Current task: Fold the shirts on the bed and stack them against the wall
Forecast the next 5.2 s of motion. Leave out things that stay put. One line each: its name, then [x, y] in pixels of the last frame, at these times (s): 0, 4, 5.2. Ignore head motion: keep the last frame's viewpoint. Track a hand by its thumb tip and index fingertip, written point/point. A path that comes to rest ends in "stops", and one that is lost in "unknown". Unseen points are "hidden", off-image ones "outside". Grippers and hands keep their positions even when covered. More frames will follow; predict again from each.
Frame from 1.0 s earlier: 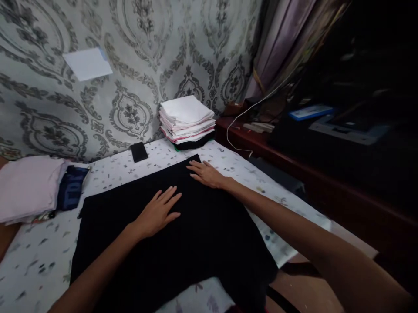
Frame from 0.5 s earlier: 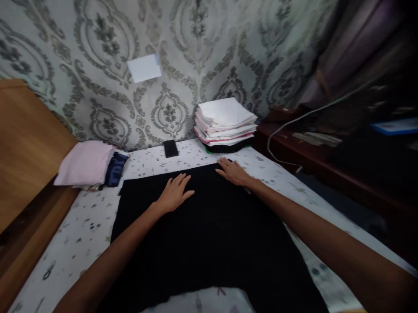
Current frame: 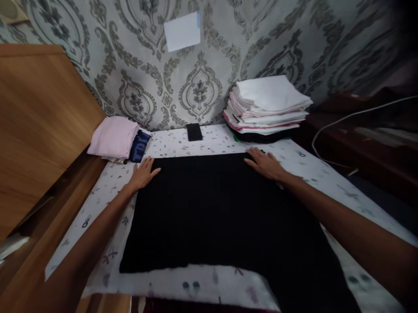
black T-shirt: [219, 216] [200, 190] [211, 189]
left hand: [158, 169]/[154, 160] [149, 196]/[146, 190] [233, 163]/[236, 163]
right hand: [245, 160]/[243, 151] [254, 159]/[256, 157] [312, 184]/[295, 178]

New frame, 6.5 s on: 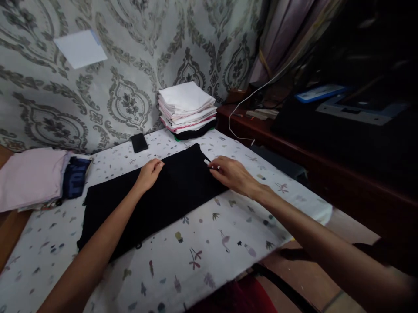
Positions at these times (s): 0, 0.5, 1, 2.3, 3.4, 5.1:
black T-shirt: [153, 196] [156, 198] [155, 197] [160, 193] [148, 201] [163, 194]
left hand: [163, 164]/[165, 165] [172, 171]/[167, 171] [170, 171]/[165, 171] [101, 226]/[103, 223] [109, 240]/[109, 215] [182, 141]/[183, 134]
right hand: [211, 171]/[205, 170] [184, 167]/[177, 163] [183, 167]/[176, 162] [176, 171]/[172, 166] [113, 263]/[100, 252] [220, 179]/[222, 181]

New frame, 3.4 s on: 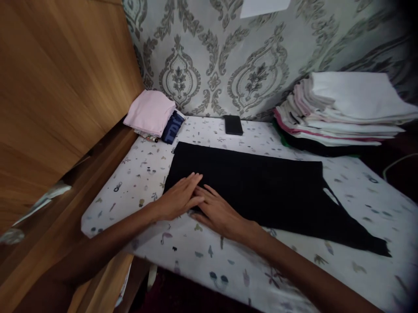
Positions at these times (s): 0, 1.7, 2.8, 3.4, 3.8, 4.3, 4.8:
black T-shirt: [255, 190] [267, 192] [221, 184] [223, 179] [224, 179] [234, 178] [221, 176]
left hand: [198, 195]/[202, 175] [318, 148]/[324, 140] [224, 152]/[229, 150] [271, 222]/[273, 218] [270, 212]/[271, 216] [280, 215]/[273, 215] unknown
right hand: [192, 213]/[184, 198] outside/[416, 247] [230, 208]/[223, 209] [290, 249]/[277, 232] [286, 250]/[272, 232] [305, 251]/[296, 253] [225, 197]/[222, 180]

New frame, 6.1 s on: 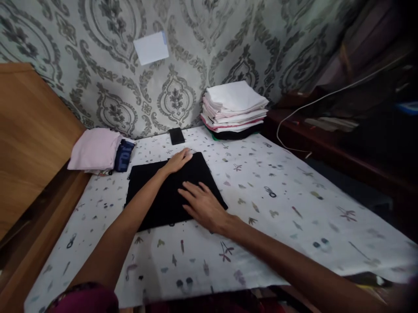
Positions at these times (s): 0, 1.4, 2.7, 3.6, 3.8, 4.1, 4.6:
black T-shirt: [170, 191] [170, 191] [145, 192] [146, 192] [146, 193] [143, 193] [143, 195]
left hand: [189, 155]/[190, 150] [195, 157]/[194, 157] [130, 169]/[131, 162] [154, 206]/[155, 189] [155, 206]/[155, 189] [154, 220]/[157, 206] [161, 219]/[165, 222]
right hand: [186, 202]/[180, 190] [201, 187]/[211, 192] [122, 219]/[116, 216] [156, 160]/[155, 159] [158, 158]/[157, 159] [158, 157]/[157, 157] [145, 185]/[141, 179]

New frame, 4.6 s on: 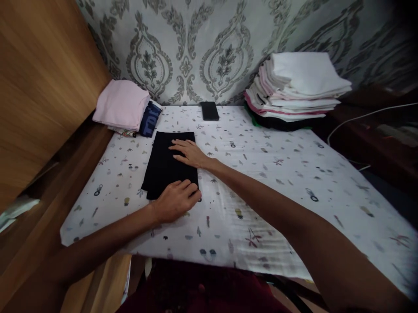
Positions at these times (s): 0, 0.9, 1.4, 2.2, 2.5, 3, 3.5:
black T-shirt: [172, 165] [173, 162] [175, 161] [186, 171] [195, 173] outside [344, 49]
left hand: [194, 193]/[194, 197] [186, 187]/[188, 174] [165, 187]/[180, 177] [156, 169]/[160, 165] [166, 175]/[158, 158] [307, 69]/[296, 41] [292, 73]/[286, 65]
right hand: [173, 156]/[168, 148] [198, 151]/[188, 141] [195, 140]/[186, 137] [210, 139]/[213, 147] [223, 170]/[222, 168] [395, 60]/[393, 55] [348, 66]/[351, 65]

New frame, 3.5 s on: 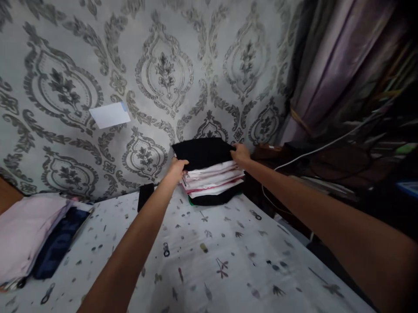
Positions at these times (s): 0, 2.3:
left hand: [191, 163]/[185, 158] [45, 286]/[44, 279]
right hand: [227, 150]/[230, 148] outside

